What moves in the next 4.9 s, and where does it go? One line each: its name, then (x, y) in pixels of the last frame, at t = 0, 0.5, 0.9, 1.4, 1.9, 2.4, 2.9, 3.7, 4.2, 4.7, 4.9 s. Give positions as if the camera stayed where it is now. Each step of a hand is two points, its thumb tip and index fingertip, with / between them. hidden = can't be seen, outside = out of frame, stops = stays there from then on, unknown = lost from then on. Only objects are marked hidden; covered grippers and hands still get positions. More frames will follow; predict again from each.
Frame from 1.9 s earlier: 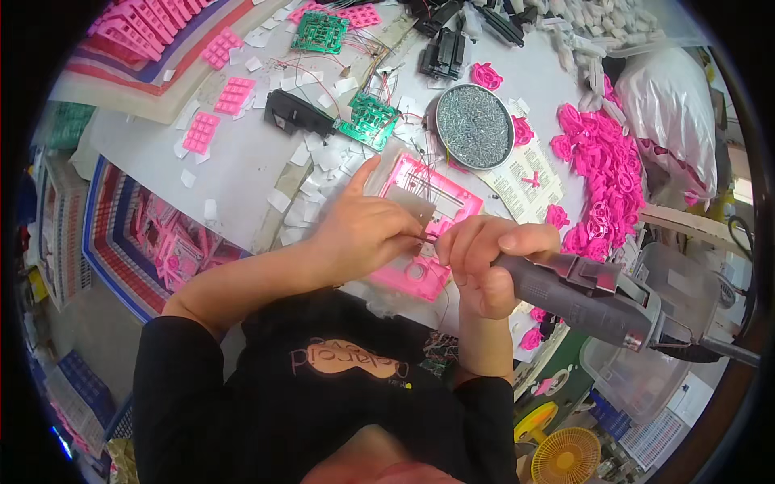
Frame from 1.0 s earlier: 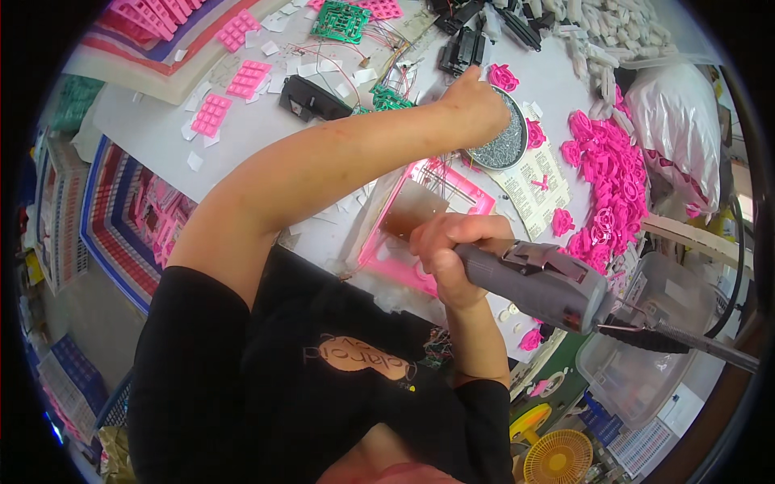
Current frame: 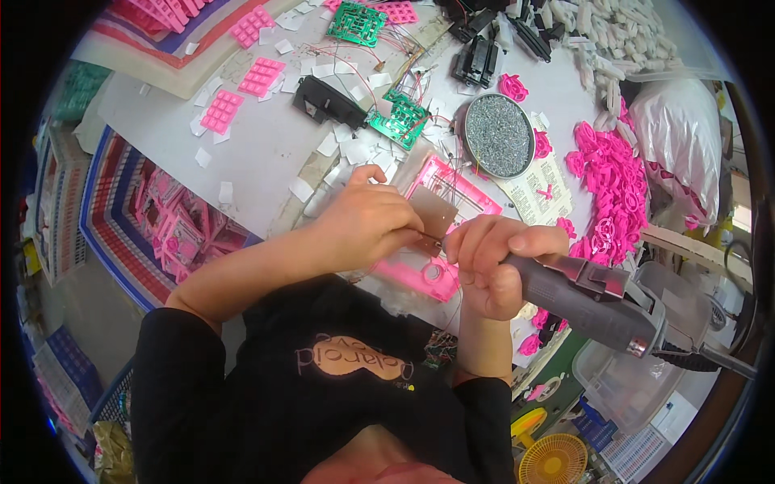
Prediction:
grey electric screwdriver: (567, 300) (549, 238) (524, 229) (598, 243) (642, 245) stops
pink casing with brown circuit board: (436, 226) (426, 225) (419, 230) (435, 224) stops
small copper-coloured wired board: hidden hidden hidden hidden hidden (410, 233) (404, 236) (406, 241) (403, 237) (403, 243) (399, 246)
left hand: (411, 240)/(411, 234) (373, 268)/(375, 222) (370, 247)/(380, 233) (381, 254)/(395, 243) (386, 247)/(391, 242) (387, 234)/(403, 214) (389, 246)/(393, 238) (396, 252)/(396, 243) (390, 239)/(394, 233) (395, 246)/(405, 236) (388, 245)/(401, 235)
right hand: (495, 282)/(520, 240) (470, 199)/(495, 180) (431, 188)/(459, 180) (538, 218)/(566, 166) (414, 243)/(418, 220) (419, 241)/(425, 219) (415, 243)/(421, 223) (414, 253)/(416, 232) (410, 254)/(417, 247) (397, 260)/(402, 248) (394, 260)/(398, 247)

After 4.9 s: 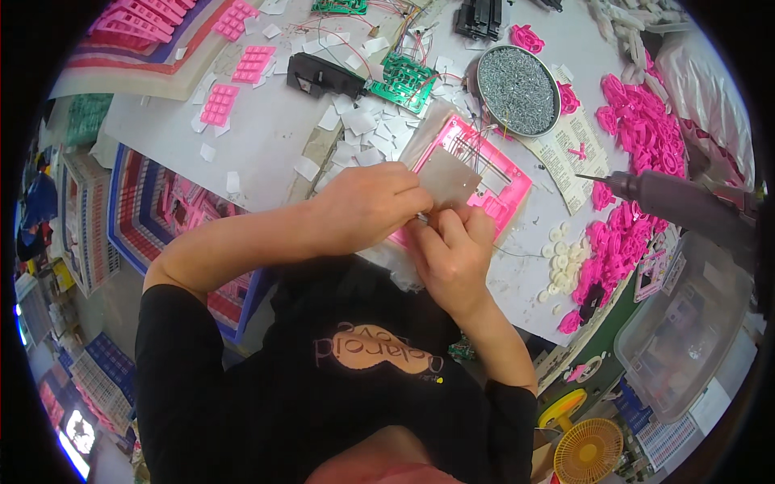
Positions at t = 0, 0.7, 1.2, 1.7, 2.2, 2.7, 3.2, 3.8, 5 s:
small copper-coloured wired board: (420, 219) (405, 215) (411, 216) stops
left hand: (407, 219)/(419, 207) (360, 220)/(360, 206) (431, 172)/(428, 171) (426, 238)/(436, 228) (406, 220)/(416, 205) (425, 283)/(449, 269) (421, 285)/(454, 272) (425, 241)/(440, 230) (466, 147)/(473, 135)
right hand: (416, 235)/(418, 220) (417, 243)/(417, 216) (414, 253)/(407, 219) (451, 240)/(460, 223) (463, 273)/(471, 265) (457, 275)/(468, 266) (486, 280)/(480, 261) (462, 156)/(475, 158) (433, 205)/(427, 197)

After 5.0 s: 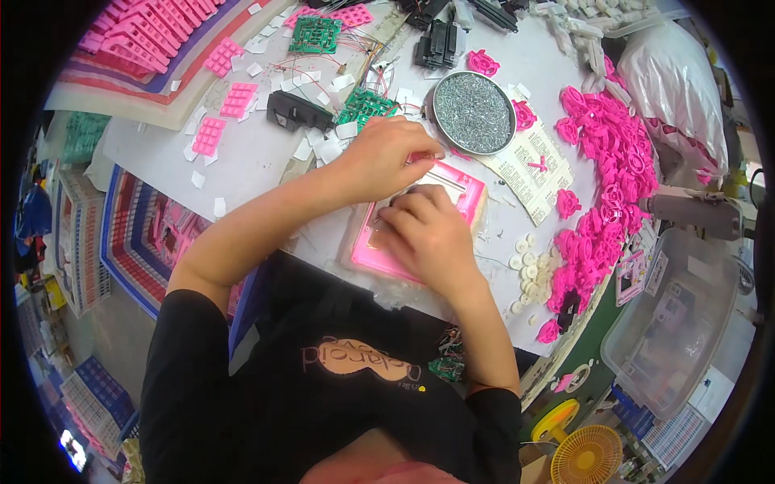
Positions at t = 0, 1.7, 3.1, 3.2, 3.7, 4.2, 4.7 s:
left hand: (426, 170)/(433, 158) (427, 206)/(433, 198) (433, 185)/(433, 182) (436, 186)/(434, 182) (433, 183)/(435, 179) (415, 146)/(407, 137) (425, 162)/(420, 155)
right hand: (396, 224)/(389, 216) (433, 238)/(439, 234) (447, 226)/(441, 213) (449, 225)/(443, 211) (439, 225)/(440, 202) (466, 212)/(466, 197) (450, 217)/(446, 201)

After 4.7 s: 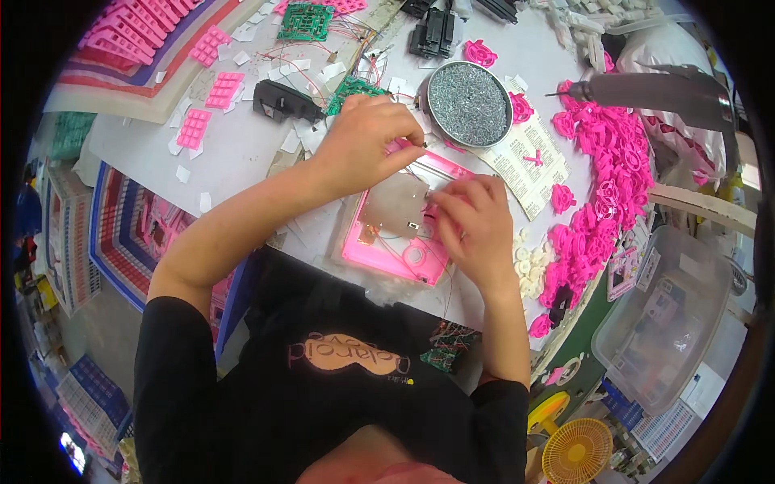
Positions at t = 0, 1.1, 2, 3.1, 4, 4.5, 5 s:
black and grey plastic module: (496, 8) (496, 8) outside (419, 191) (413, 201) stops
left hand: (418, 154)/(413, 146) (416, 182)/(415, 173) (413, 170)/(412, 164) (403, 174)/(401, 167) (400, 191)/(395, 182) (411, 184)/(402, 180) (409, 185)/(403, 175)
right hand: (444, 211)/(440, 194) (439, 192)/(445, 180) (499, 27)/(503, 7) (434, 221)/(438, 173) (426, 221)/(426, 187) (434, 224)/(428, 190) (436, 225)/(430, 183)

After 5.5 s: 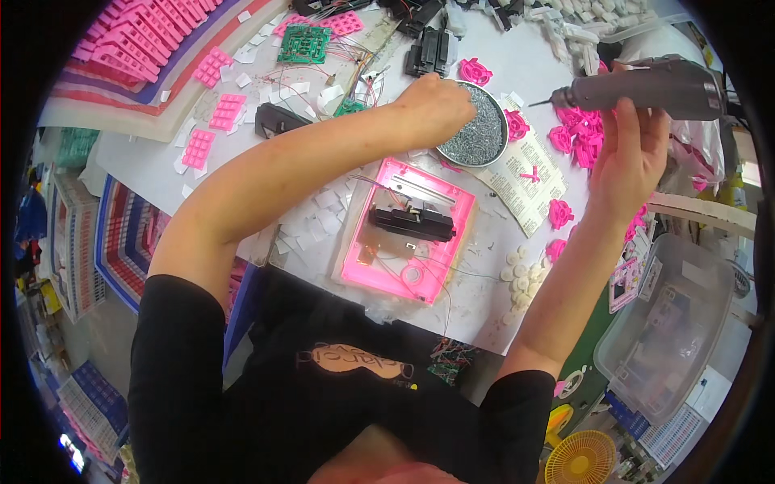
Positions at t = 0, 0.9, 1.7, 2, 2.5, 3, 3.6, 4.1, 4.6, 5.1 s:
grey electric screwdriver: (639, 92) (583, 314) (562, 280) (548, 281) (514, 314) (622, 248) (672, 161) (672, 161) (672, 161) (601, 156)
black and grey plastic module: (412, 223) (412, 223) (413, 222) (408, 224) (409, 222) (422, 225) (425, 193) stops
left hand: (453, 123)/(452, 117) (418, 245)/(423, 237) (390, 242)/(398, 206) (394, 244)/(401, 207) (396, 242)/(401, 209) (388, 240)/(401, 209) (388, 232)/(385, 172) (395, 236)/(404, 187) (450, 125)/(451, 121) (462, 121)/(447, 120)
right hand: (623, 102)/(648, 76) (544, 323)/(566, 257) (470, 258)/(491, 211) (450, 252)/(472, 213) (405, 275)/(432, 239) (538, 240)/(574, 153) (444, 183)/(450, 194) (441, 206)/(448, 185) (515, 240)/(536, 224) (552, 140)/(562, 90)

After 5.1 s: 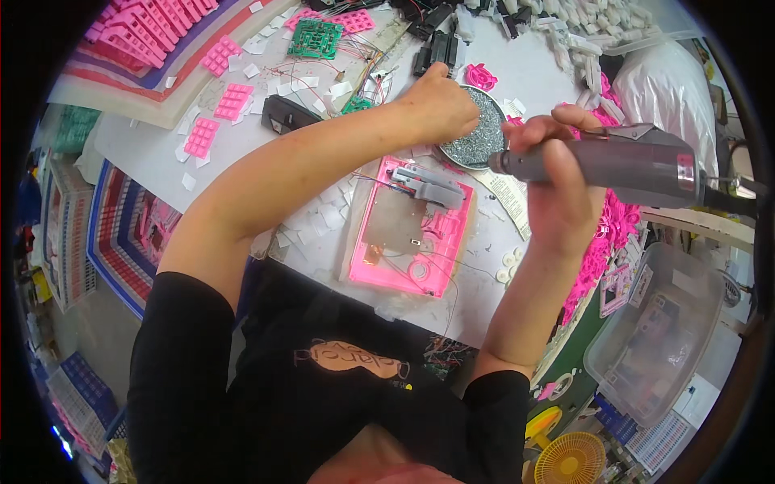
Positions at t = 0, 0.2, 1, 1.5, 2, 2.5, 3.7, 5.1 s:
grey electric screwdriver: (599, 165) (613, 225) (584, 215) (589, 176) (708, 202) stops
small pink plastic ornament: (554, 217) (554, 217) (554, 217) (554, 217) (495, 235) (431, 245) (418, 245) hidden
left hand: (465, 125)/(451, 124) (460, 175)/(452, 168) (422, 206)/(436, 188) (417, 204)/(437, 179) (217, 286)/(234, 237) (386, 295)/(407, 267) unknown
right hand: (555, 147)/(566, 101) (565, 202)/(593, 162) (524, 183)/(545, 163) (524, 169)/(522, 127) (511, 232)/(515, 229) (434, 234)/(441, 234) (433, 232)/(438, 232) (399, 285)/(422, 264)

